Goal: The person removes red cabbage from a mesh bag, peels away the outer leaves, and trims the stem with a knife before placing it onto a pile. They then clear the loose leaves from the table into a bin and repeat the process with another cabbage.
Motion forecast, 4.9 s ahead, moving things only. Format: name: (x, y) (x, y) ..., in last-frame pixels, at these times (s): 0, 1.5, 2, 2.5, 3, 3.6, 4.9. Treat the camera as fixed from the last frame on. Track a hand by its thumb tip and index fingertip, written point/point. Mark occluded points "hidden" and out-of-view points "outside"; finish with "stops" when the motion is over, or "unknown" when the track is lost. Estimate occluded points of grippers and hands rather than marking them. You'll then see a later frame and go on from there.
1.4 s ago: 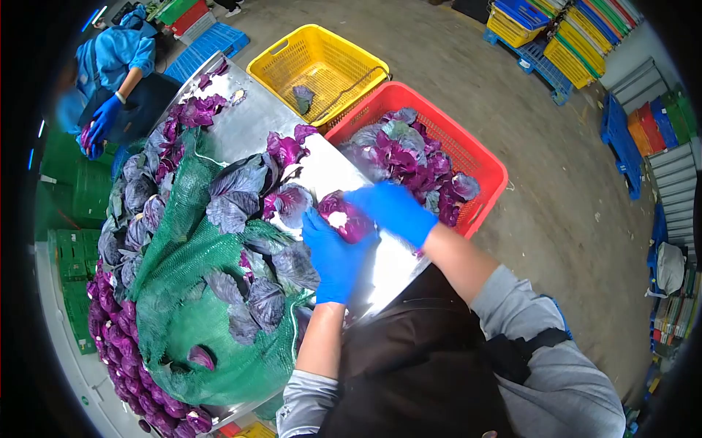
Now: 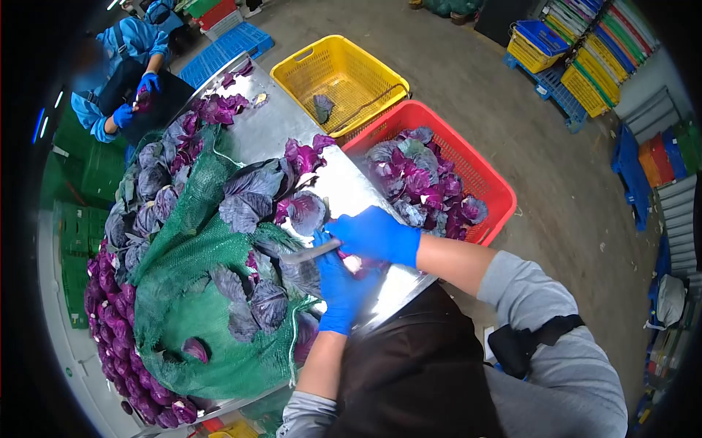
large red cabbage: (358, 256) (352, 253) (352, 261) (343, 266) (348, 261) (351, 299) (349, 286)
curved knife: (320, 249) (353, 253) (371, 243) (349, 239) hidden hidden hidden
purple cabbage leaves: hidden hidden hidden hidden (355, 226) (353, 255) (370, 239)
left hand: (383, 266)/(338, 236) (370, 263)/(341, 236) (374, 276)/(340, 244) (360, 280)/(326, 251) (360, 273)/(327, 250) (367, 317)/(323, 279) (375, 307)/(311, 269)
right hand: (342, 246)/(331, 224) (368, 250)/(348, 228) (373, 261)/(356, 230) (361, 255)/(338, 234) (363, 239)/(356, 234) (346, 251)/(346, 242) (357, 254)/(357, 231)

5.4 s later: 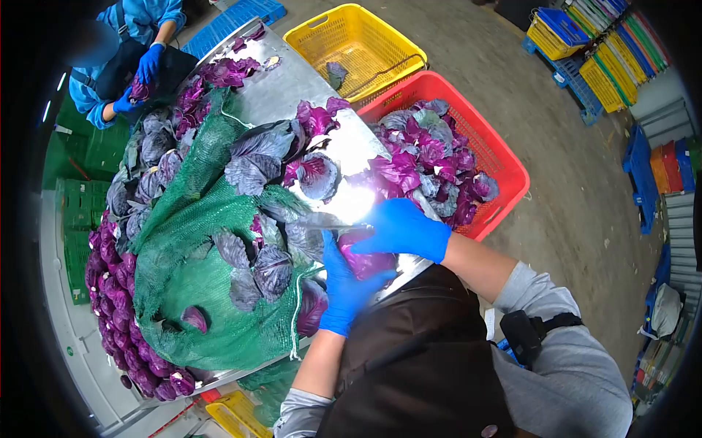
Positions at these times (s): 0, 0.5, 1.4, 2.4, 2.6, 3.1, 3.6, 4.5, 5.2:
large red cabbage: (365, 254) (332, 251) (329, 239) (190, 342) (160, 350) (106, 337) (105, 326) stops
small red cabbage: hidden hidden hidden hidden hidden hidden hidden (168, 341) (192, 316)
curved knife: (349, 227) (430, 169) (388, 181) hidden hidden hidden hidden (338, 221) (337, 222)
green mesh bag: (211, 285) (211, 285) (211, 285) (211, 285) (211, 285) (211, 285) (211, 285) (211, 300) (214, 305)
purple cabbage leaves: (391, 188) (405, 197) (402, 165) hidden hidden hidden hidden hidden hidden
left hand: (393, 275)/(328, 229) (326, 259)/(309, 235) (313, 242)/(331, 217) (164, 371)/(161, 350) (144, 379)/(147, 359) (106, 372)/(102, 352) (113, 347)/(119, 336) (168, 350)/(163, 353) (184, 330)/(172, 308)
right hand: (360, 245)/(361, 228) (430, 190)/(431, 171) (378, 210)/(376, 200) (337, 224)/(337, 229) (340, 222)/(341, 228) (363, 212)/(365, 216) (349, 223)/(350, 226) (335, 226)/(334, 230) (330, 228)/(329, 234)

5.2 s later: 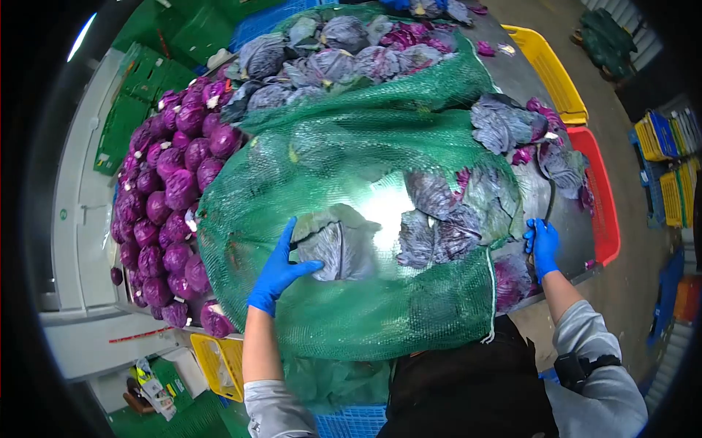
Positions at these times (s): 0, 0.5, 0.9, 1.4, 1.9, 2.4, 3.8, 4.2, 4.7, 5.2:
small red cabbage: (338, 247) (342, 235) (387, 248) (343, 244) (556, 222) (569, 221) (552, 224) (560, 239) (564, 231) (566, 246)
curved knife: (546, 217) (546, 216) (534, 220) (554, 229) (599, 219) (589, 237) (612, 214) (598, 213) hidden hidden
large grey-green cabbage leaves: hidden hidden hidden hidden hidden (588, 213) (593, 213) (595, 205) (609, 220) (606, 214)
left hand: (318, 264)/(295, 225) (317, 244)/(310, 229) (401, 255)/(372, 226) (318, 255)/(323, 236) (552, 218)/(532, 203) (583, 225)/(552, 198) (561, 215)/(540, 186) (572, 255)/(551, 214) (574, 238)/(559, 206) (574, 254)/(563, 227)
right hand: (538, 219)/(530, 224) (536, 219)/(529, 225) (528, 232)/(524, 236) (547, 240)/(542, 244) (590, 241)/(584, 221) (588, 242)/(589, 241) (607, 224)/(610, 207) (593, 222)/(597, 206) (574, 232)/(572, 221) (571, 220)/(568, 224)

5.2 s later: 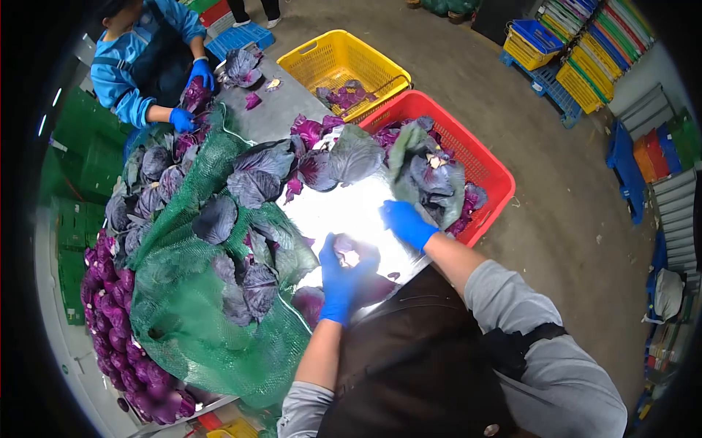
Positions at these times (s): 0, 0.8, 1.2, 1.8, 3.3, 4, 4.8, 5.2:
small red cabbage: (351, 254) (344, 247) (351, 237) (330, 252) (321, 239) (297, 241) (309, 253) (306, 251)
curved knife: hidden (364, 222) hidden hidden hidden hidden (341, 223) (350, 208)
cupped purple cabbage leaf: hidden hidden hidden (370, 201) (403, 154) stops
left hand: (367, 257)/(337, 238) (358, 258)/(322, 230) (368, 247)/(326, 219) (348, 268)/(307, 249) (319, 263)/(308, 232) (268, 262)/(294, 234) (275, 253)/(298, 235) (277, 254)/(300, 238)
right hand: (377, 212)/(383, 215) (359, 237)/(361, 225) (347, 221)/(352, 218) (346, 231)/(345, 204) (336, 246)/(327, 209) (331, 244)/(316, 212) (325, 242)/(326, 227) (351, 218)/(347, 217)

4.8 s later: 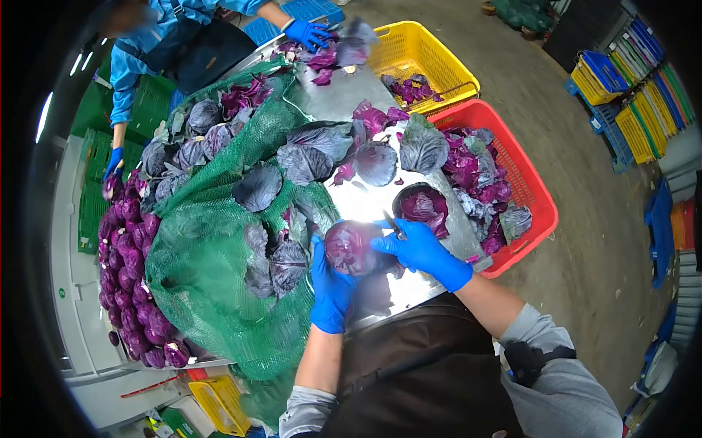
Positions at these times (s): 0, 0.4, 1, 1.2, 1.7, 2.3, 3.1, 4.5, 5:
small red cabbage: (352, 247) (349, 244) (382, 233) (383, 234) (386, 245) (390, 249) (400, 255) (378, 238) (367, 243)
curved knife: (393, 226) (400, 208) (402, 224) (385, 226) (404, 207) hidden hidden (464, 164) (476, 165)
left hand: (317, 240)/(344, 226) (319, 241)/(344, 229) (404, 239)/(368, 210) (400, 229)/(382, 213) (386, 248)/(384, 235) (397, 253)/(390, 234) (420, 271)/(391, 235) (362, 246)/(368, 205) (338, 231)/(366, 204)
right hand: (373, 242)/(375, 225) (398, 219)/(394, 217) (398, 235)/(405, 210) (399, 239)/(400, 219) (399, 210)/(395, 213) (408, 236)/(405, 232) (404, 246)/(409, 236) (455, 193)/(446, 187) (459, 193)/(449, 174)

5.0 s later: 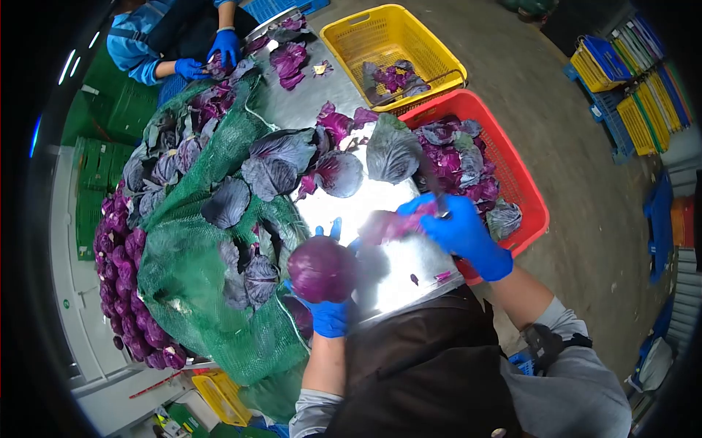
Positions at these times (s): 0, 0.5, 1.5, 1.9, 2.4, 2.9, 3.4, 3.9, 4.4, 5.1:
small red cabbage: (322, 269) (336, 256) (330, 276) (253, 285) (155, 328) (123, 322) hidden hidden hidden hidden
curved knife: (435, 192) (388, 245) (401, 211) (321, 268) (411, 192) (350, 246) (344, 240) (361, 238) (353, 242) (349, 241)
green mesh bag: (214, 290) (214, 290) (214, 290) (214, 290) (214, 290) (214, 290) (214, 290) (214, 290) (224, 281) (213, 274)
torn purple cabbage leaf: (397, 224) (409, 168) (409, 168) hidden hidden hidden hidden hidden hidden hidden
leafy grey-purple cabbage: hidden hidden hidden hidden hidden (157, 246) (157, 246) (157, 246) (157, 246) (178, 239)
left hand: (292, 260)/(321, 228) (306, 264)/(326, 234) (298, 265)/(334, 250) (233, 285)/(256, 263) (145, 340)/(149, 317) (118, 337)/(118, 322) (108, 300)/(111, 290) (131, 291)/(136, 283) (175, 286)/(168, 280) (164, 231)/(149, 226)
right hand: (412, 226)/(403, 202) (368, 271)/(357, 233) (391, 237)/(392, 214) (310, 275)/(310, 278) (391, 200)/(394, 190) (348, 236)/(347, 235) (346, 245)/(346, 247) (351, 243)/(351, 248) (341, 250)/(341, 250) (339, 252)/(338, 253)

